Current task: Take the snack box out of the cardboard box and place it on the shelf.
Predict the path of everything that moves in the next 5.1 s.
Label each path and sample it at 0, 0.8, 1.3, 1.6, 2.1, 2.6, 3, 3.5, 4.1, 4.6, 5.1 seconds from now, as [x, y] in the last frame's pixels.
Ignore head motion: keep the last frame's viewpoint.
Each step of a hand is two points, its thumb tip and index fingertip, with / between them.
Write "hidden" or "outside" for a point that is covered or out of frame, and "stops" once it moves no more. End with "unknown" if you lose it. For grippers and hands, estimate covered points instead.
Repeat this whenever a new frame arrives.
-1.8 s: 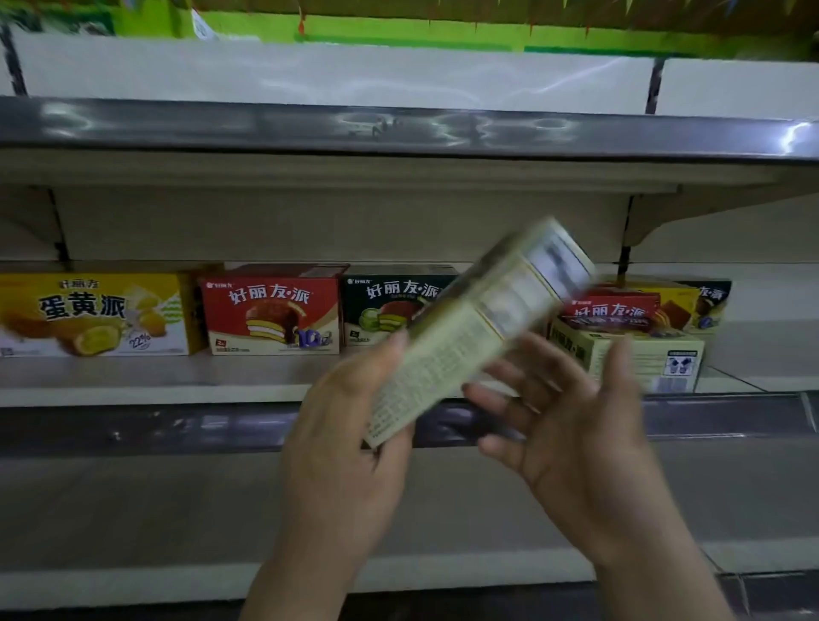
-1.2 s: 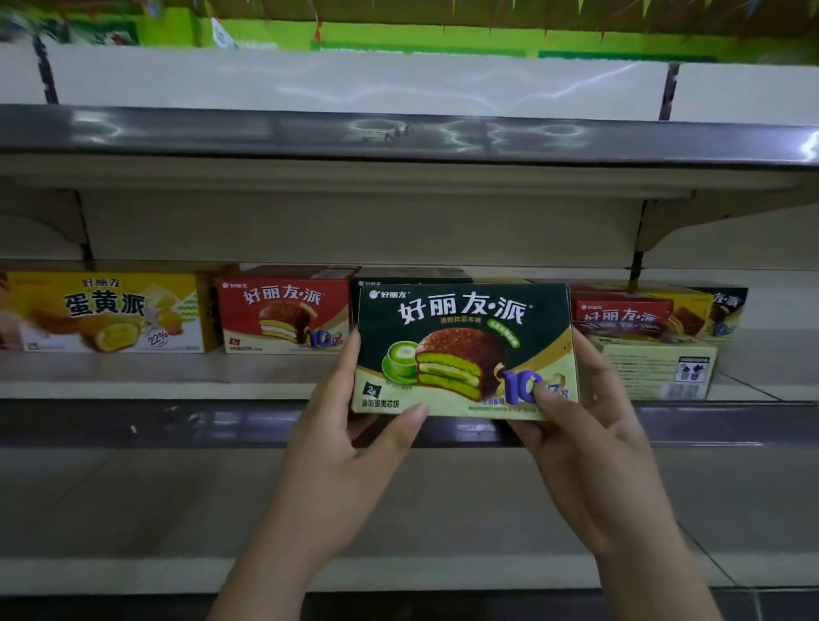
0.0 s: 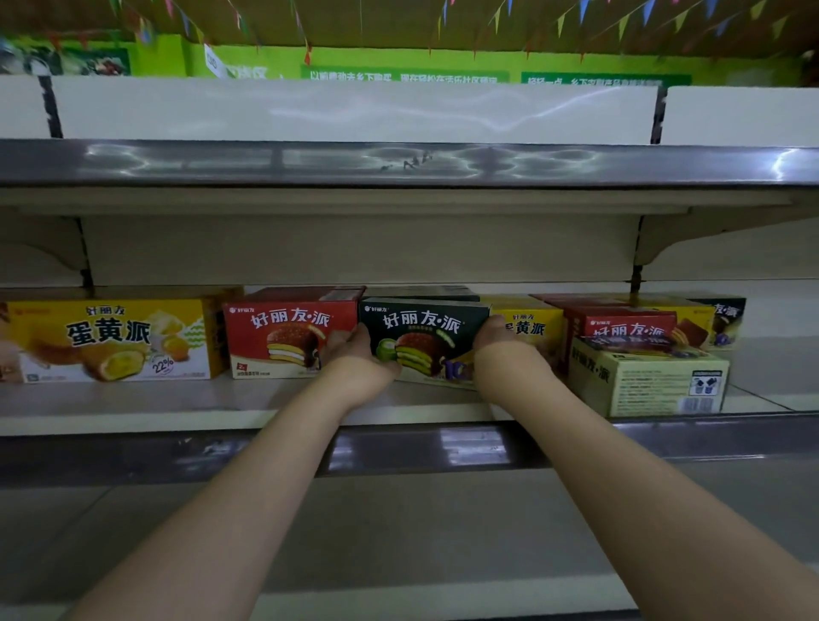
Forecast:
small green matcha pie box: [650, 378] [650, 378] [650, 378] [650, 378] [648, 370] [699, 361] outside outside outside [782, 329] [787, 327]
left hand: [400, 357]/[360, 319] [379, 340]/[362, 317] [366, 331]/[353, 313] [502, 328]/[500, 314] [655, 350]/[622, 369] [633, 390]/[619, 336] [764, 413]/[739, 346] outside outside/[798, 347] [718, 320]/[713, 342] [728, 316]/[727, 336]
right hand: [486, 367]/[501, 322] [492, 347]/[484, 352] [486, 335]/[482, 322] [548, 293]/[559, 286] [674, 342]/[700, 369] [723, 398]/[749, 381] outside outside outside [781, 349]/[796, 351] [750, 331]/[723, 315]

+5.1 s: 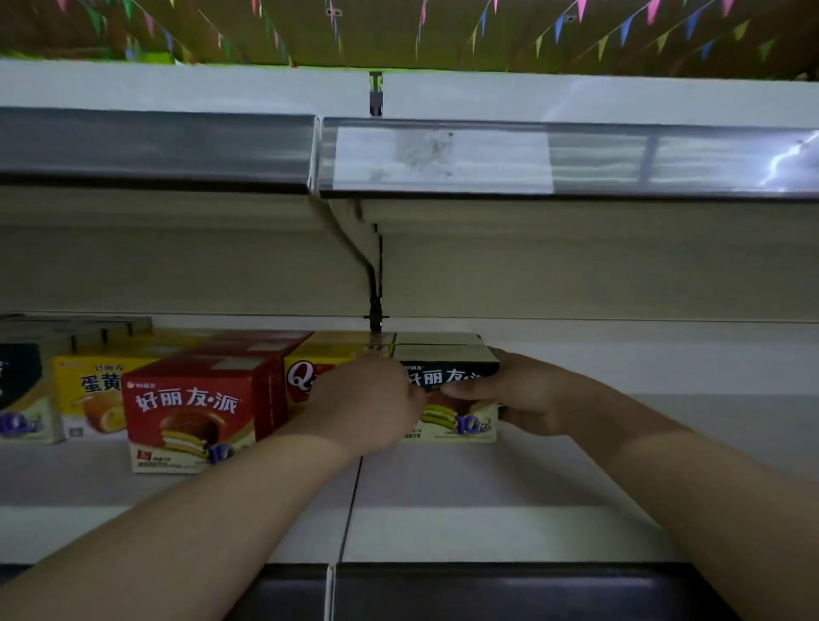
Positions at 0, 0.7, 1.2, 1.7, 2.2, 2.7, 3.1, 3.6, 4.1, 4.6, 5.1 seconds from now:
small green matcha pie box: [448, 397] [448, 399] [450, 438] hidden hidden hidden hidden hidden hidden hidden hidden
left hand: [414, 374]/[383, 404] [409, 398]/[380, 421] outside unknown
right hand: [442, 396]/[426, 369] [441, 397]/[491, 283] [53, 605]/[2, 572] unknown

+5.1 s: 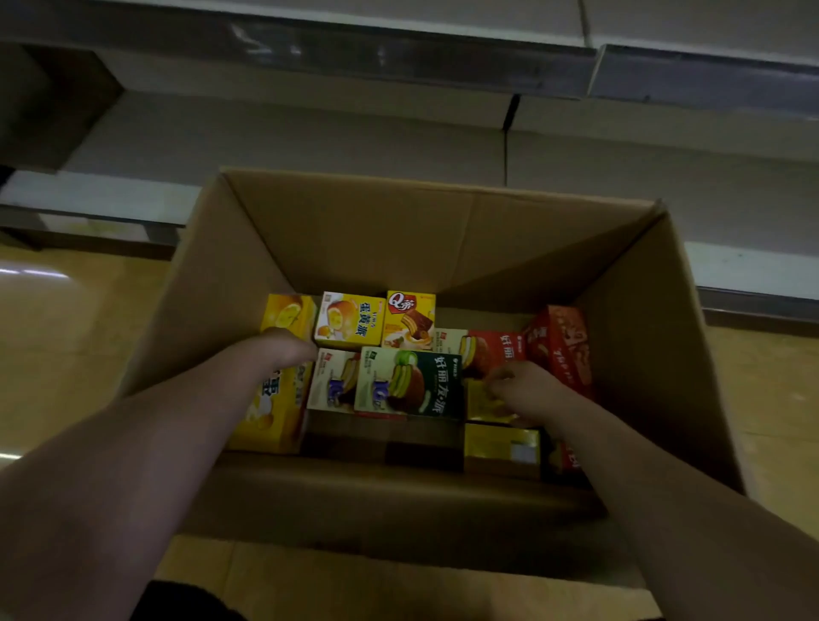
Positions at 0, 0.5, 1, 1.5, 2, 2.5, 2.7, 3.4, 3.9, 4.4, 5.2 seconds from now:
large yellow custard pie box: [278, 382] [290, 372] [288, 297] [322, 278] [262, 294] [259, 294] [261, 299] [262, 291] [272, 276] [233, 249] hidden
large green matcha pie box: [409, 382] [409, 382] [409, 382] [409, 382] [409, 382] [406, 382] [409, 386] [419, 354] [436, 230] [471, 211] hidden
left hand: [324, 353]/[298, 350] [326, 377]/[259, 342] [289, 283]/[275, 288] [328, 307]/[298, 262] [286, 323]/[214, 264] [281, 318]/[207, 269] [285, 322]/[210, 273] [284, 312]/[210, 273] [294, 298]/[246, 268] [275, 288]/[203, 267] unknown
right hand: [489, 380]/[481, 385] [468, 375]/[459, 378] [448, 341]/[445, 344] [375, 275]/[360, 276] [403, 376]/[407, 340] [389, 404]/[414, 339] [413, 402]/[432, 340] [420, 359]/[435, 332] [446, 248]/[449, 236] [470, 238]/[484, 236] unknown

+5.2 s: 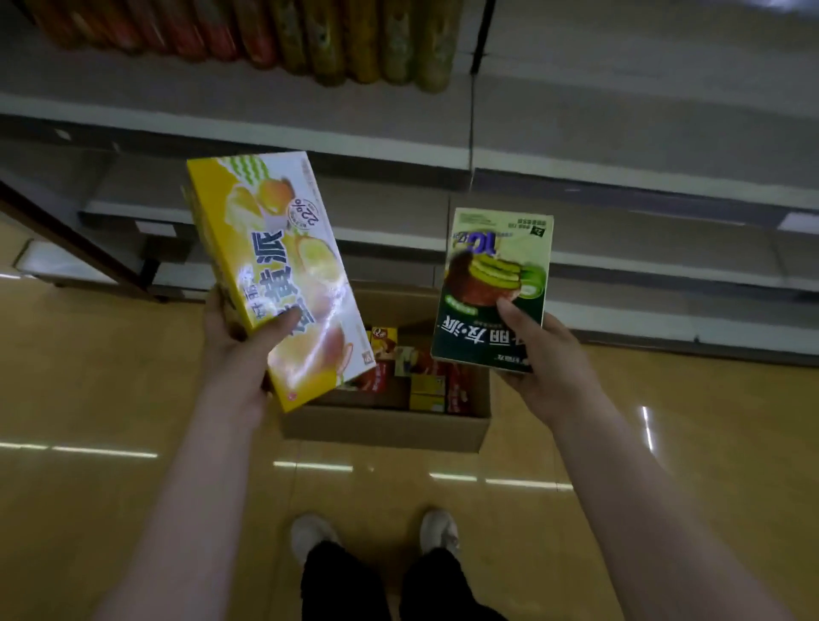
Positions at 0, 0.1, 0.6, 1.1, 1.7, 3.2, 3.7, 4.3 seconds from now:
large yellow custard pie box: [279, 278] [278, 254] hidden hidden hidden hidden hidden hidden
large green matcha pie box: [493, 291] [516, 270] outside hidden hidden hidden outside outside
left hand: [298, 314]/[245, 276] [300, 295]/[239, 256] outside unknown
right hand: [499, 310]/[499, 307] [523, 289]/[520, 291] outside unknown

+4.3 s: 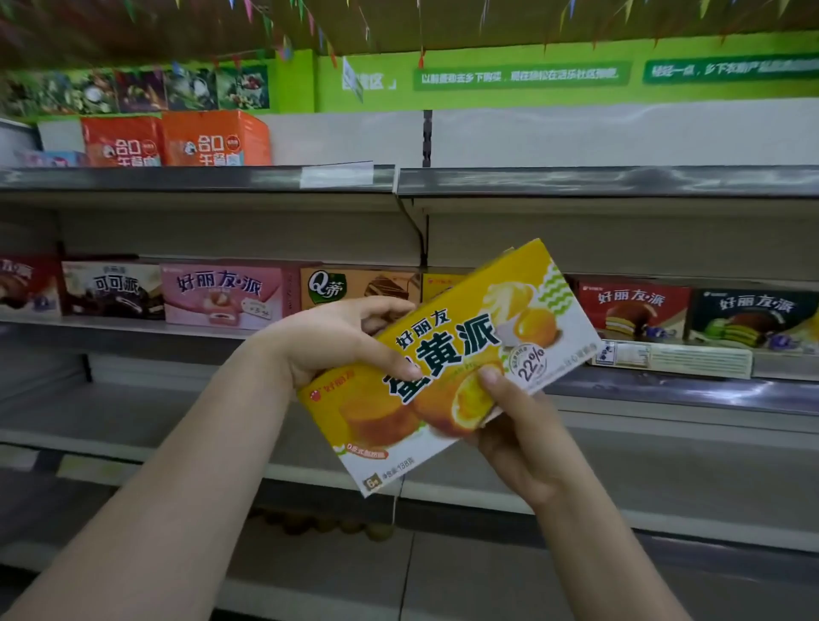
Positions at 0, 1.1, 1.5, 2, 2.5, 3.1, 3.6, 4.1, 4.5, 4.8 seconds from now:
large yellow custard pie box: [450, 365] [477, 306] [485, 319] [493, 316] [493, 318] [489, 315] stops
left hand: [418, 378]/[428, 318] [425, 272]/[410, 270] [440, 290]/[417, 292] [449, 293]/[432, 288] [459, 314]/[433, 295] [453, 312]/[429, 293] [453, 311]/[426, 291] [455, 307]/[399, 255] [583, 330]/[583, 297] [640, 334]/[608, 349]
right hand: [470, 370]/[456, 341] [531, 289]/[562, 282] [564, 291]/[574, 306] [586, 287]/[570, 310] [585, 290]/[570, 305] [566, 265]/[552, 296] [566, 256]/[542, 291] [587, 266]/[568, 293] [622, 288]/[619, 300] [696, 336]/[719, 342]

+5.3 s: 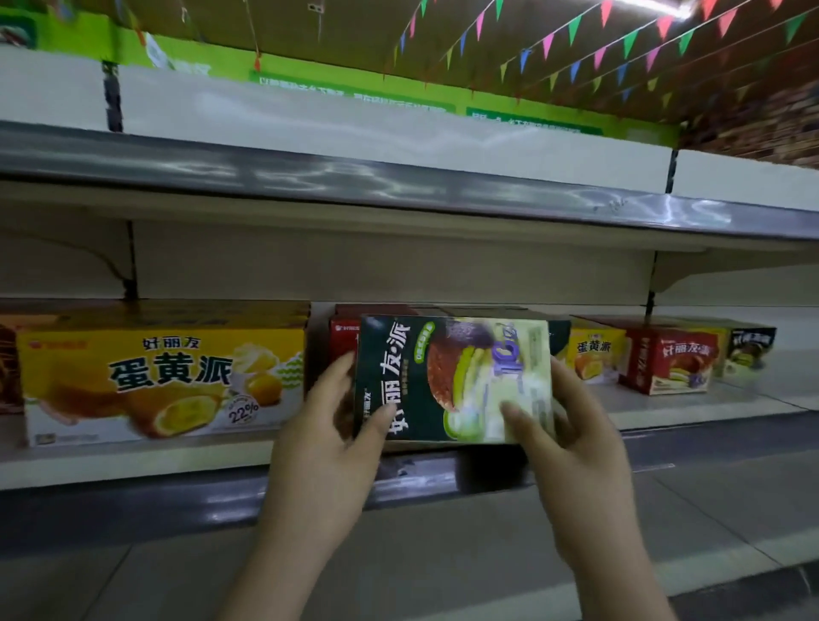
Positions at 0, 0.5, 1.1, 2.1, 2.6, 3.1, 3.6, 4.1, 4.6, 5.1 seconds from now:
large green matcha pie box: [454, 380] [392, 428] hidden outside outside [655, 535] [600, 376] [567, 365] [554, 362] [552, 362]
left hand: [393, 399]/[370, 336] [333, 530]/[295, 402] unknown
right hand: [500, 412]/[522, 357] [425, 481]/[483, 359] unknown

